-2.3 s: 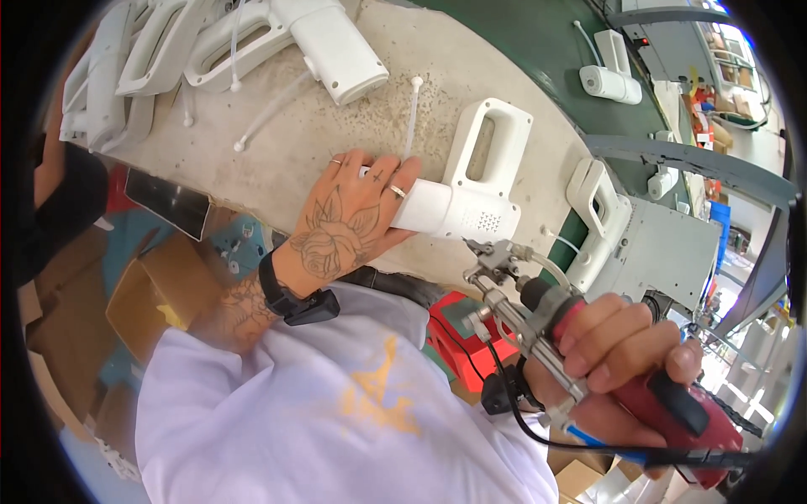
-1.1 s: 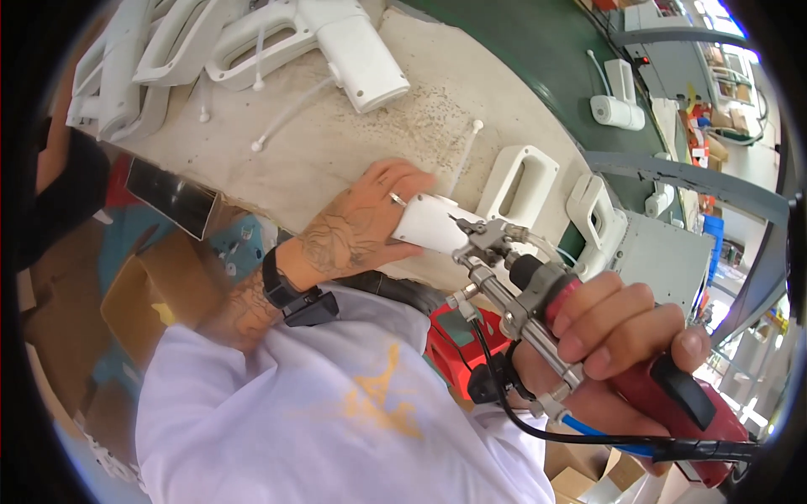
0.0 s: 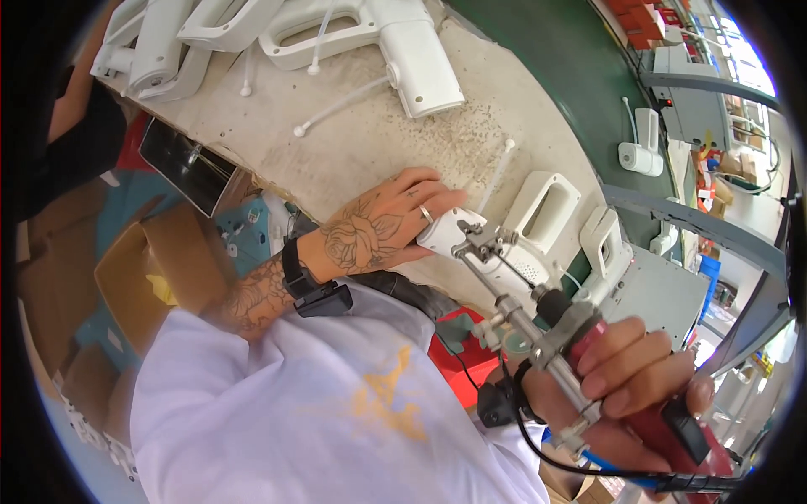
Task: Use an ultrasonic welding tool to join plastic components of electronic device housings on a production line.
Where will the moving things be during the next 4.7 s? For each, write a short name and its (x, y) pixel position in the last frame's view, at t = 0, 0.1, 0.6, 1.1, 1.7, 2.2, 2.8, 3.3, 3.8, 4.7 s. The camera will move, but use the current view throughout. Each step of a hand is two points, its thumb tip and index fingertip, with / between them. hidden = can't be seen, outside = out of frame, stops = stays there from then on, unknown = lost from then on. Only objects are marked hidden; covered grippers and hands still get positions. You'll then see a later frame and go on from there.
red powered fastening tool: (618, 384) (602, 396) (568, 363) (599, 399) (603, 402) (602, 409) (595, 416) (607, 407) (622, 381) (635, 378)
white gun-shaped plastic housing: (498, 252) (497, 254) (492, 247) (531, 246) (601, 193) (629, 96) (632, 113) stops
white gun-shaped plastic housing: (605, 262) (605, 262) (605, 262) (605, 262) (605, 262) (605, 262) (606, 278) (531, 223) (497, 206) (489, 206)
left hand: (427, 250)/(464, 200) (423, 248)/(465, 205) (419, 250)/(466, 203) (448, 238)/(475, 195) (515, 176)/(532, 129) (576, 115)/(590, 77) (591, 267)/(593, 262) (539, 195)/(551, 192) (487, 239)/(539, 219) (484, 242)/(536, 215)
right hand: (633, 493)/(709, 383) (617, 500)/(685, 401) (592, 466)/(600, 339) (610, 464)/(627, 379) (597, 457)/(625, 379) (589, 460)/(619, 387) (582, 469)/(612, 402) (596, 457)/(621, 395) (622, 448)/(649, 369) (653, 447)/(673, 380)

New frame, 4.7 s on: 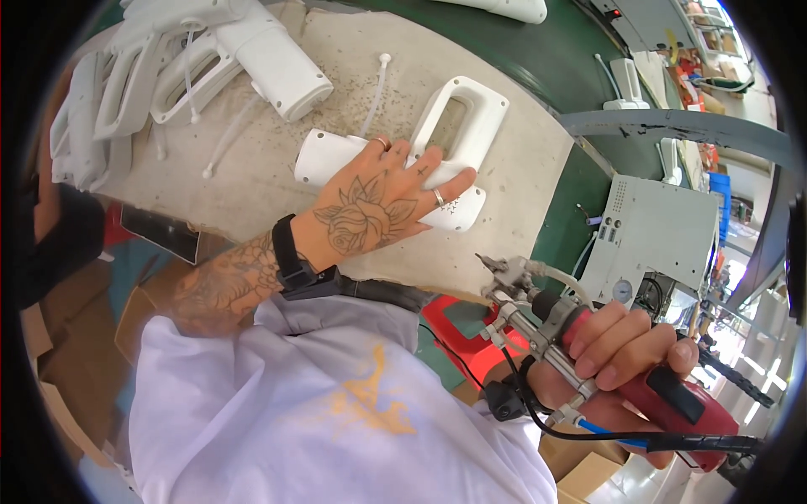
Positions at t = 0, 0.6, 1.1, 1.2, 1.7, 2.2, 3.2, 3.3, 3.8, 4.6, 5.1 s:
red powered fastening tool: (618, 363) (602, 326) (591, 298) (601, 322) (601, 357) (580, 310) (572, 297) (573, 287) (648, 275) (616, 175) (602, 177)
white gun-shaped plastic housing: (410, 179) (408, 177) (407, 179) (404, 182) (385, 222) (386, 222) (380, 225) (379, 223) (372, 240) (369, 236) (361, 236)
left hand: (425, 218)/(470, 172) (421, 222)/(471, 173) (417, 216)/(468, 172) (417, 222)/(461, 170) (392, 259)/(419, 194) (392, 255)/(418, 193) (396, 247)/(418, 195) (396, 245)/(417, 196) (384, 258)/(405, 216) stops
right hand: (652, 461)/(677, 361) (626, 465)/(665, 303) (630, 405)/(611, 272) (636, 434)/(643, 300) (631, 465)/(671, 337) (613, 416)/(600, 289) (625, 410)/(588, 257) (627, 402)/(586, 249) (695, 424)/(740, 239) (699, 237)/(615, 118) (714, 374)/(660, 74)

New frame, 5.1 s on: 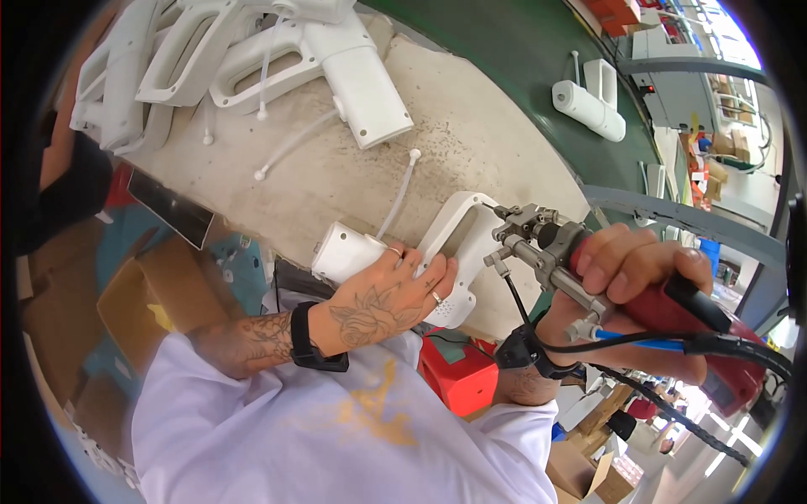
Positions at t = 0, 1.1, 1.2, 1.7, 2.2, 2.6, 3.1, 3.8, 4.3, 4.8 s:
red powered fastening tool: (637, 292) (602, 369) (596, 360) (577, 335) (606, 411) (587, 381) (577, 362) (578, 360) (558, 315) (547, 414)
white gun-shaped plastic housing: (410, 271) (434, 267) (435, 266) (440, 266) (454, 247) (464, 244) (464, 243) (482, 261) (485, 255) (488, 265)
left hand: (417, 291)/(449, 261) (388, 278)/(418, 229) (392, 276)/(423, 228) (395, 274)/(424, 226) (418, 257)/(441, 212) (424, 254)/(450, 206) (426, 252)/(451, 203) (418, 273)/(445, 229) (411, 269)/(440, 225) (417, 270)/(459, 229)
right hand: (677, 412)/(693, 252) (637, 473)/(668, 351) (627, 469)/(657, 339) (611, 434)/(603, 311) outside/(682, 419) (606, 471)/(632, 367) (593, 447)/(595, 342) (615, 476)/(659, 342) (605, 437)/(582, 290) outside/(620, 428)

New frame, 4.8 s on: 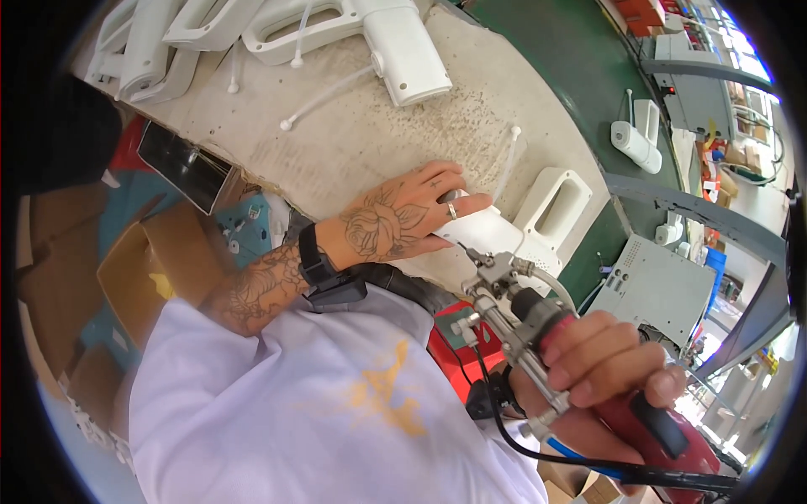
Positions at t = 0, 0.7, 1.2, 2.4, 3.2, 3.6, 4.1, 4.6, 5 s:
red powered fastening tool: (595, 381) (581, 341) (628, 389) (619, 401) (621, 395) (625, 364) (621, 353) (639, 364) (633, 331)
white gun-shaped plastic housing: (511, 243) (509, 234) (600, 86) (636, 127) stops
white gun-shaped plastic housing: hidden hidden outside (533, 235) (495, 208) (484, 204) (481, 207) (470, 221) (464, 219)
left hand: (442, 242)/(489, 200) (440, 242)/(477, 199) (573, 41)/(549, 15) (492, 182)/(504, 175) (463, 241)/(518, 206) (468, 246)/(524, 207) (463, 246)/(525, 209) (455, 259)/(513, 216) (452, 258)/(491, 203)
right hand: (620, 490)/(672, 389) (577, 441)/(586, 309) (617, 443)/(651, 380) (618, 449)/(634, 382) (624, 464)/(659, 391) (628, 453)/(665, 346) (615, 432)/(638, 328) (639, 452)/(692, 352) (646, 415)/(670, 314)

